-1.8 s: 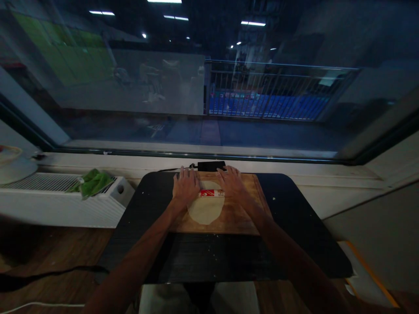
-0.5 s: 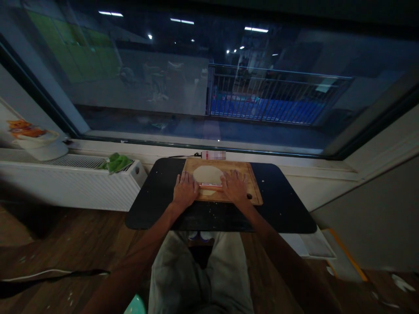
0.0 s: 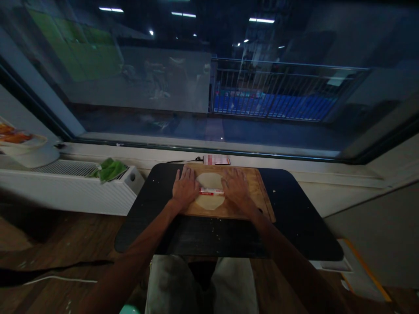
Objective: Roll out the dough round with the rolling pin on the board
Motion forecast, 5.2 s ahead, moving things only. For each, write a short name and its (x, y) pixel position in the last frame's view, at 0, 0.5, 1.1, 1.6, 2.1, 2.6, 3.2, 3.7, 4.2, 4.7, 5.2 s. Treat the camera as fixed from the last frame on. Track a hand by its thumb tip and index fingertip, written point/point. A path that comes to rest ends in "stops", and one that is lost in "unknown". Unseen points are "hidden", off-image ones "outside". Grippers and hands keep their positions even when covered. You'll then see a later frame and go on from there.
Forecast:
wooden rolling pin with red label: (210, 192) (212, 185) (210, 191) (204, 194) (241, 174) (239, 179) (232, 183) (210, 192) (210, 192) (211, 184) (211, 190)
left hand: (195, 180)/(193, 169) (198, 167)/(197, 158) (196, 180)/(195, 169) unknown
right hand: (223, 178)/(223, 170) (222, 163)/(223, 161) (219, 178)/(220, 168) (215, 196)/(214, 190) (253, 183)/(251, 181) (251, 186)/(246, 186) (241, 191)/(241, 188) (218, 198)/(220, 194) (220, 181)/(222, 171) (220, 169)/(220, 163) (219, 182)/(222, 172)

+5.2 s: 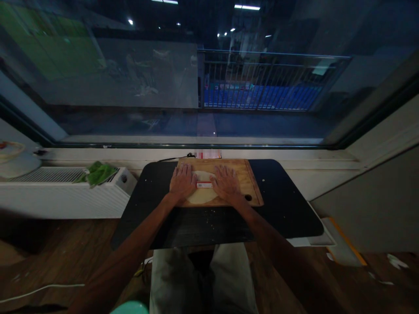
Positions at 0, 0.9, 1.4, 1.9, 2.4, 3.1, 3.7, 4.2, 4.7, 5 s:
wooden rolling pin with red label: (204, 185) (206, 177) (206, 182) (203, 192) (203, 189) (204, 188) (203, 191) (205, 182) (203, 187) (206, 196)
left hand: (194, 174)/(190, 165) (195, 159)/(193, 153) (197, 165)/(194, 166) unknown
right hand: (212, 177)/(214, 166) (212, 159)/(214, 154) (212, 164)/(216, 163) (210, 176)/(213, 170) (213, 170)/(214, 167) (213, 170)/(214, 169) (212, 176)/(216, 167) (212, 158)/(215, 160) (211, 166)/(216, 168) (216, 188)/(217, 180)

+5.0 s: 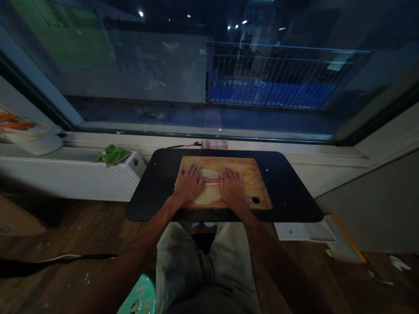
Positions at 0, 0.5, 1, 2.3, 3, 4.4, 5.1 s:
wooden rolling pin with red label: (211, 182) (210, 191) (208, 178) (205, 195) (206, 177) (207, 182) (209, 195)
left hand: (202, 176)/(201, 168) (201, 195)/(203, 182) (200, 164)/(199, 155) (190, 194)/(190, 183) (195, 164)/(192, 156) (197, 178)/(195, 170) (198, 193)/(198, 191)
right hand: (221, 174)/(222, 168) (224, 193)/(224, 179) (214, 163)/(218, 156) (221, 200)/(221, 186) (213, 165)/(217, 160) (214, 172)/(214, 166) (225, 192)/(220, 187)

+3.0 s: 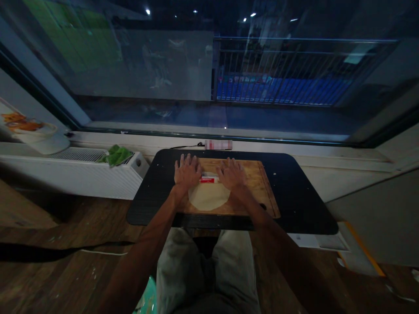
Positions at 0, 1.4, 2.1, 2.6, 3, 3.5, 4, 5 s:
wooden rolling pin with red label: (209, 180) (210, 186) (211, 199) (246, 190) (247, 183) (252, 166) (215, 184) (213, 174)
flat pale dough round: (209, 192) (209, 192) (209, 192) (208, 193) (209, 192) (216, 181) (212, 190) (212, 190)
left hand: (198, 166)/(196, 158) (199, 181)/(197, 173) (200, 198)/(200, 195) (217, 178)/(217, 173) (224, 185)/(222, 175) (218, 164)/(215, 164) (190, 164)/(189, 168) (198, 151)/(196, 150)
right hand: (217, 167)/(221, 162) (218, 175)/(218, 169) (228, 197)/(223, 191) (268, 198)/(263, 193) (266, 194)/(261, 190) (268, 186)/(263, 182) (235, 191)/(232, 188) (222, 152)/(222, 147)

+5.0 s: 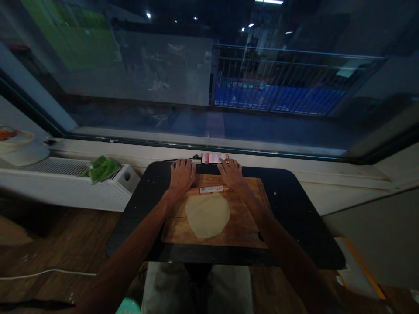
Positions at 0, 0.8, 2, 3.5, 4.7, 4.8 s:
wooden rolling pin with red label: (209, 189) (206, 203) (271, 194) (221, 197) (219, 192) (220, 190)
flat pale dough round: (208, 214) (208, 214) (223, 195) (214, 208) stops
left hand: (193, 164)/(191, 162) (207, 186)/(210, 182) (220, 176)/(218, 176) (205, 188)/(203, 177) (210, 176)/(209, 167) (211, 173)/(211, 163)
right hand: (219, 165)/(219, 158) (219, 211)/(218, 204) (289, 218)/(284, 209) (227, 177)/(223, 169) (230, 182)/(231, 170) (232, 178)/(232, 168)

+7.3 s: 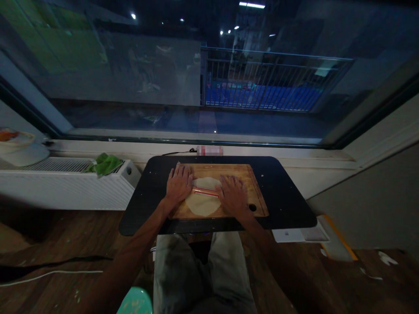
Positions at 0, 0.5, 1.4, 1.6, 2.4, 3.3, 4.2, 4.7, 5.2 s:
wooden rolling pin with red label: (206, 192) (205, 182) (202, 190) (203, 187) (205, 182) (204, 177) (204, 185) (210, 183) (211, 184)
left hand: (191, 175)/(189, 166) (196, 158)/(194, 150) (187, 176)/(186, 169) (189, 173)/(189, 166) (194, 176)/(189, 169) (191, 167)/(186, 158) (193, 181)/(192, 170) (199, 171)/(197, 163) (199, 171)/(198, 162)
right hand: (216, 185)/(219, 176) (223, 167)/(223, 163) (215, 185)/(218, 175) (215, 175)/(218, 169) (212, 170)/(211, 162) (206, 159)/(207, 154) (215, 186)/(215, 175) (221, 177)/(220, 167) (220, 183)/(221, 172)

